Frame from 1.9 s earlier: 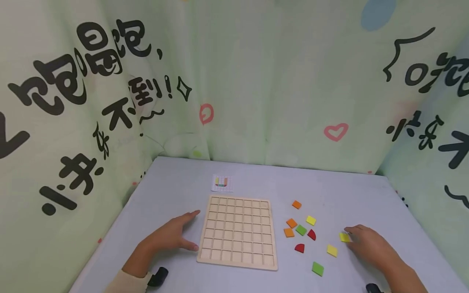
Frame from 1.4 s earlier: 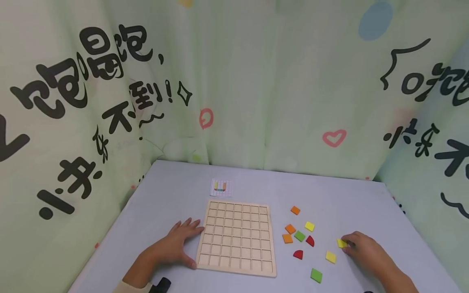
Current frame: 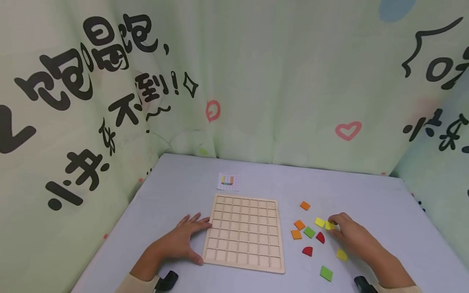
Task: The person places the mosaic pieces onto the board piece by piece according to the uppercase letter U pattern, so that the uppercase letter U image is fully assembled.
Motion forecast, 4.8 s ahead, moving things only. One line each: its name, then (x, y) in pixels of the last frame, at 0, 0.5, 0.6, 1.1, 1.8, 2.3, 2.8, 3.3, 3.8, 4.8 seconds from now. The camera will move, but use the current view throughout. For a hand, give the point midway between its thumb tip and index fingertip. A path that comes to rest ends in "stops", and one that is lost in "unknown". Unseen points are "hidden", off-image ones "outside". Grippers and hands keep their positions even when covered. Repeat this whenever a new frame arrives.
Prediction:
yellow square tile: (330, 225) (305, 223) (301, 223) (280, 219) (257, 215) (247, 212) (238, 209) (232, 207) (228, 208) (228, 208)
right hand: (332, 228) (308, 224) (304, 223) (283, 219) (261, 215) (251, 212) (243, 208) (236, 205) stops

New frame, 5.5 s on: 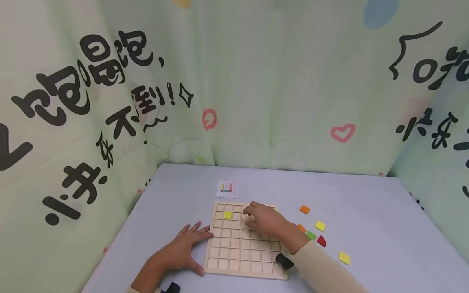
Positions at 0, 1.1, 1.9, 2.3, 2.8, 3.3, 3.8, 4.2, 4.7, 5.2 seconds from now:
yellow square tile: (320, 225) hidden (320, 225) (319, 225) (312, 220) (299, 221) (287, 222) (279, 221) (266, 223) (254, 224)
right hand: (250, 217) (306, 220) (322, 226) (323, 227) (314, 222) (303, 221) (290, 221) (282, 220) (269, 222) (258, 223)

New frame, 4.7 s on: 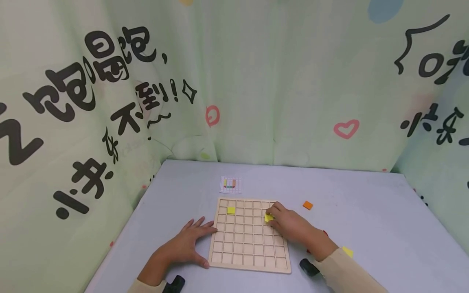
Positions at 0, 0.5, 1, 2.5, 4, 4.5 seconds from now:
yellow square tile: (269, 218) (257, 219) (246, 219) (230, 217) stops
right hand: (273, 217) (261, 218) (250, 218) (235, 215) (240, 216) (261, 216)

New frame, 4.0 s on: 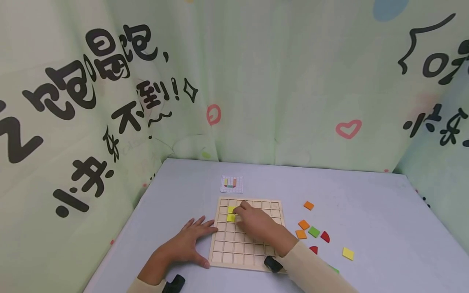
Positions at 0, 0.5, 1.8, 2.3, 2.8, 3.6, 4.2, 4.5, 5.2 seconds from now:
yellow square tile: (348, 254) (348, 254) (348, 254) (348, 254) (347, 252) (347, 252) (344, 251) (339, 252) (340, 248)
right hand: (241, 216) (261, 216) (327, 234) (341, 245) (348, 252) (347, 253) (345, 249) (343, 245) (342, 248)

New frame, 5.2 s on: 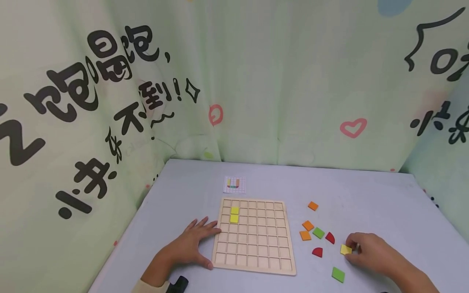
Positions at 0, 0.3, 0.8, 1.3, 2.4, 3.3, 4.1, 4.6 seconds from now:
yellow square tile: (346, 250) (343, 247) (339, 247) (334, 245) (287, 232) (256, 231) (236, 230) (233, 228)
right hand: (347, 250) (345, 247) (341, 248) (337, 245) (292, 232) (262, 230) (242, 228) (241, 226)

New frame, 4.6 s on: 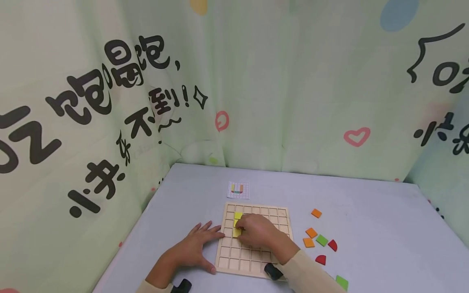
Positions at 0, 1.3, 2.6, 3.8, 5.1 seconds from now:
right hand: (244, 231) (249, 231) (307, 240) (329, 255) (320, 253)

